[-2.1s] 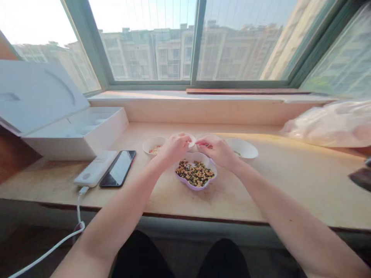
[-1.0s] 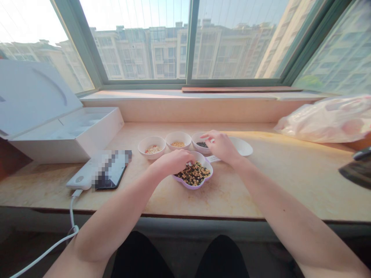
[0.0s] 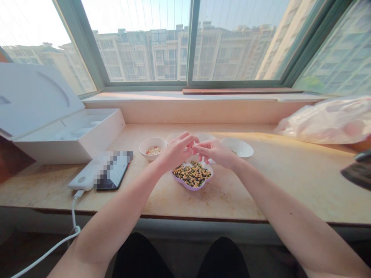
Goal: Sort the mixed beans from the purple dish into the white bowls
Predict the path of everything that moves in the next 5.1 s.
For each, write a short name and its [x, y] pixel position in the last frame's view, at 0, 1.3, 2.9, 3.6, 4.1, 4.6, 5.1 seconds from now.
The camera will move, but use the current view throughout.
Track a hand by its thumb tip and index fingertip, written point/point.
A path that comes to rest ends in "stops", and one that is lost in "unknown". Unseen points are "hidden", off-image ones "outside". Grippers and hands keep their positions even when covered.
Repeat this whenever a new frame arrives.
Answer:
black bean: hidden hidden hidden [186, 164] [186, 164] [187, 150] hidden
left hand: [190, 148]/[198, 146] [184, 162]/[188, 168] [155, 150]/[156, 149] [159, 142]/[161, 143] [159, 143]/[161, 144] [164, 140]/[168, 134] [194, 179]/[198, 180]
right hand: [191, 150]/[193, 156] [207, 140]/[206, 139] [195, 175]/[191, 177] [195, 169]/[187, 171] [192, 166]/[184, 169] [196, 152]/[186, 153] [205, 142]/[195, 139]

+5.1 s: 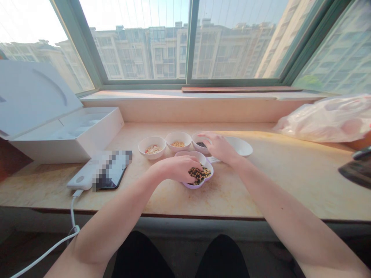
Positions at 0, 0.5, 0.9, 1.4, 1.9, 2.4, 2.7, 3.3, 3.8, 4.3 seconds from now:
yellow soybean: hidden hidden [199, 168] [182, 140] hidden hidden hidden hidden hidden hidden
black bean: hidden hidden hidden hidden hidden hidden [187, 169] [185, 166] [202, 141] hidden
left hand: [193, 177]/[197, 179] [194, 170]/[199, 178] [194, 168]/[199, 173] [181, 139]/[179, 143] [177, 140]/[180, 140] [177, 141]/[181, 140] [177, 141]/[182, 138] [178, 141]/[183, 138] [190, 169]/[193, 174] [187, 172]/[197, 178]
right hand: [204, 141]/[195, 137] [200, 143]/[194, 139] [200, 143]/[194, 139] [192, 168]/[188, 167] [193, 175]/[189, 177] [195, 174]/[189, 178] [197, 171]/[188, 175] [192, 168]/[186, 172] [201, 140]/[200, 143] [205, 139]/[202, 139]

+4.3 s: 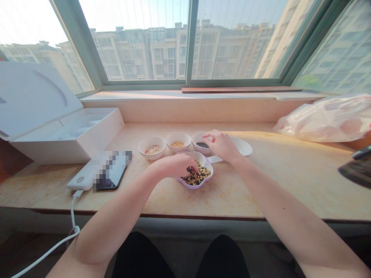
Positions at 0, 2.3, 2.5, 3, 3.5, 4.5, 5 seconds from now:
yellow soybean: hidden hidden hidden [192, 169] [195, 159] [176, 142] hidden
left hand: [187, 172]/[197, 179] [180, 167]/[187, 172] [179, 169]/[183, 177] [183, 167]/[189, 175] [190, 158]/[194, 165] [174, 140]/[178, 141] [185, 151]/[185, 152]
right hand: [204, 140]/[202, 139] [206, 139]/[202, 140] [210, 140]/[205, 141] [208, 140]/[205, 138] [206, 139]/[203, 138] [199, 141]/[195, 141] [197, 167]/[196, 167]

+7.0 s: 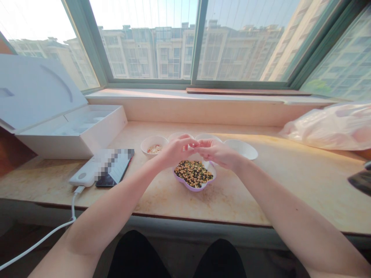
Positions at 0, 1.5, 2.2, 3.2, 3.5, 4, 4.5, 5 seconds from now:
left hand: [196, 150]/[198, 149] [183, 145]/[187, 147] [184, 146]/[188, 147] [181, 140]/[180, 145] [180, 140]/[180, 143] [181, 142]/[180, 148] [181, 141]/[183, 142] [180, 141]/[184, 139]
right hand: [191, 151]/[193, 153] [188, 175]/[185, 178] [186, 160]/[187, 166] [184, 167]/[178, 169] [181, 178]/[175, 175] [184, 179]/[181, 178] [186, 176]/[186, 179] [187, 166]/[186, 170]

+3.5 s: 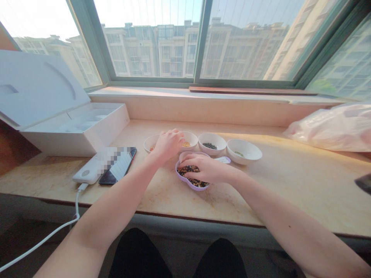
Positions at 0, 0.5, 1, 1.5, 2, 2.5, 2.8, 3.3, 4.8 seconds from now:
yellow soybean: hidden hidden hidden [189, 164] [190, 154] [195, 141] [190, 141] hidden hidden
left hand: [183, 139]/[182, 141] [184, 141]/[183, 147] [184, 140]/[186, 141] [183, 140]/[187, 137] [184, 140]/[189, 137] [197, 146]/[199, 148] [189, 142]/[190, 145] [181, 140]/[183, 145] [185, 142]/[190, 142]
right hand: [184, 176]/[178, 174] [187, 178]/[184, 177] [189, 175]/[188, 178] [190, 165]/[189, 169] [194, 160]/[189, 157] [194, 144]/[194, 138] [199, 149]/[191, 143] [197, 167]/[187, 164] [193, 168]/[191, 172]

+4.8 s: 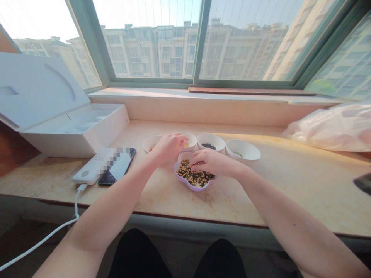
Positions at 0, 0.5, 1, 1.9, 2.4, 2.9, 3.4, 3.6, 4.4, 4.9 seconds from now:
yellow soybean: [190, 167] [192, 159] [195, 144] hidden hidden hidden hidden hidden hidden hidden
black bean: hidden hidden hidden hidden hidden hidden [191, 163] [192, 165] [204, 140] hidden
left hand: [184, 142]/[189, 143] [187, 145]/[191, 149] [197, 145]/[196, 150] [179, 139]/[183, 137] [181, 140]/[185, 140] [181, 141]/[186, 139] [181, 142]/[187, 140] [181, 142]/[187, 141] [193, 162]/[199, 167] [194, 168]/[199, 175]
right hand: [192, 169]/[189, 173] [190, 160]/[195, 163] [194, 142]/[196, 153] [195, 183]/[192, 174] [196, 172]/[192, 173] [198, 170]/[190, 174] [195, 165]/[188, 168] [195, 166]/[190, 168] [208, 141]/[202, 140] [211, 139]/[207, 138]

